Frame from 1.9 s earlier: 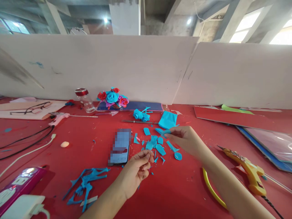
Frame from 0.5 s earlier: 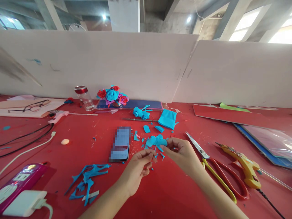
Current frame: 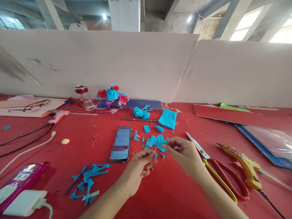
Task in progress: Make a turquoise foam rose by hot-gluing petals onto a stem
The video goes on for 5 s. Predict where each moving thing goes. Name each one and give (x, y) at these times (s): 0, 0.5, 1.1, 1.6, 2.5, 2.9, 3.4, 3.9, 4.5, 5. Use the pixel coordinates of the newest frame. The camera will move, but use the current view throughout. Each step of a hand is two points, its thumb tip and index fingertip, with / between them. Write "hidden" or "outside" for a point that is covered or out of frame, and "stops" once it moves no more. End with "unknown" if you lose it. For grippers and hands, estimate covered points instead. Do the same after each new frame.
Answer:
turquoise foam rose on a stem: (159, 140) (160, 140) (161, 141) (161, 141) (161, 142) (161, 142) (161, 142) (161, 144) (159, 142) (147, 132)
left hand: (156, 154)/(155, 156) (157, 154)/(157, 156) (157, 155)/(157, 157) (158, 153)/(158, 158) (156, 153)/(159, 158) (155, 152)/(159, 155) (154, 152)/(158, 153) (154, 153)/(159, 152) (150, 150)/(153, 152) (144, 144)/(147, 147)
right hand: (164, 144)/(165, 149) (164, 143)/(167, 149) (164, 140)/(170, 153) (162, 146)/(164, 155) (162, 147)/(164, 155) (167, 145)/(167, 152) (164, 148)/(164, 152) (163, 148)/(162, 149) (178, 138)/(177, 141) unknown

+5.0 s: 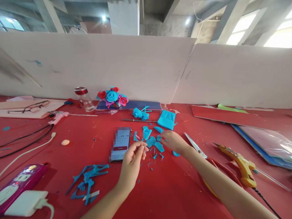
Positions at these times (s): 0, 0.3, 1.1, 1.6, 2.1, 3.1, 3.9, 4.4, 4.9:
turquoise foam rose on a stem: (146, 133) (146, 132) (148, 134) (149, 135) (150, 136) stops

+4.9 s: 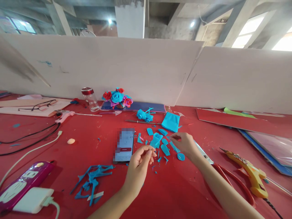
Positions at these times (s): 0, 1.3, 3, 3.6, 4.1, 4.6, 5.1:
turquoise foam rose on a stem: (157, 139) (169, 149) (173, 156) (174, 156) (173, 156) (173, 156) (169, 151)
yellow hot glue gun: (251, 171) (254, 172) (216, 187) (211, 184) (212, 186) (209, 186) (214, 186)
turquoise foam petal: (176, 137) (181, 169) stops
left hand: (152, 149)/(155, 152) (160, 158)/(163, 161) (157, 165)/(166, 163) (158, 165)/(165, 163) (157, 165)/(165, 163) (158, 164)/(165, 164) (160, 161)/(164, 164)
right hand: (170, 138)/(169, 141) (246, 173)/(263, 189) (198, 185)/(198, 191) (198, 186)/(199, 194) (200, 187)/(204, 197) (199, 186)/(203, 196) (200, 185)/(206, 195)

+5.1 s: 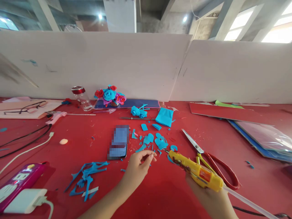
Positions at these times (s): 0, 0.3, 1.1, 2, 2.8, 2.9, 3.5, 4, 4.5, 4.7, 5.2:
yellow hot glue gun: (198, 170) (194, 171) (197, 172) (191, 170) (224, 159) (246, 151) (239, 156) stops
turquoise foam petal: (170, 159) (170, 159) (170, 159) (170, 159) (170, 159) (170, 159) (170, 159) (170, 159) (175, 165) (174, 162) (171, 164)
left hand: (153, 154)/(156, 156) (153, 153)/(156, 156) (153, 153)/(156, 156) (154, 154)/(157, 156) (152, 153)/(155, 155) (152, 152)/(154, 153) (148, 151)/(153, 152) stops
right hand: (189, 172)/(194, 180) (188, 172)/(193, 182) (188, 172)/(195, 183) (183, 172)/(193, 182) (206, 158)/(208, 164) (225, 150)/(225, 152) (237, 162)/(243, 169) (176, 160)/(172, 155) (179, 167)/(175, 167) (173, 164)/(172, 167) (170, 171)/(178, 176)

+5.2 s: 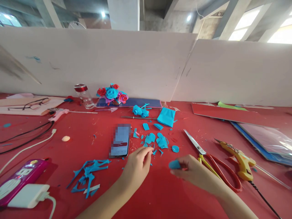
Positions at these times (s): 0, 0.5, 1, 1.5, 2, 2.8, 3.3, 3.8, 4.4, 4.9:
turquoise foam rose on a stem: (162, 142) (162, 142) (162, 142) (161, 142) (162, 143) (161, 143) (162, 143) (165, 146) (168, 148) (169, 149)
turquoise foam petal: (174, 165) (166, 178) (168, 173) (168, 148) (166, 147) (165, 146) (166, 147) hidden hidden hidden
left hand: (150, 152)/(155, 151) (149, 152)/(155, 151) (150, 153)/(156, 152) (150, 153)/(156, 152) (151, 153)/(156, 151) (151, 154)/(157, 152) (151, 154)/(157, 153) (150, 155)/(156, 152) (147, 161)/(156, 154) (148, 161)/(157, 154)
right hand: (172, 171)/(180, 177) (174, 186)/(167, 186) (175, 176)/(164, 168) (170, 149)/(171, 151) (166, 148)/(167, 151) (165, 147)/(166, 151) (171, 148)/(172, 149) (170, 148)/(163, 148) (168, 149)/(165, 152) (170, 151)/(166, 154)

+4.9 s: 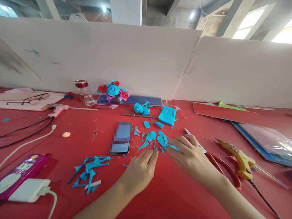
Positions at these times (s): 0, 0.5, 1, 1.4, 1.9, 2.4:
turquoise foam rose on a stem: (171, 147) (167, 145) (164, 140) (164, 140) (163, 137) (172, 158)
left hand: (149, 159)/(159, 152) (153, 153)/(159, 153) (156, 148)/(159, 151) (156, 147)/(158, 150) (155, 146)/(159, 150) (161, 152)/(165, 159)
right hand: (172, 149)/(168, 151) (180, 146)/(176, 146) (184, 152)/(180, 144) (180, 152)/(176, 141) (174, 150)/(175, 158) unknown

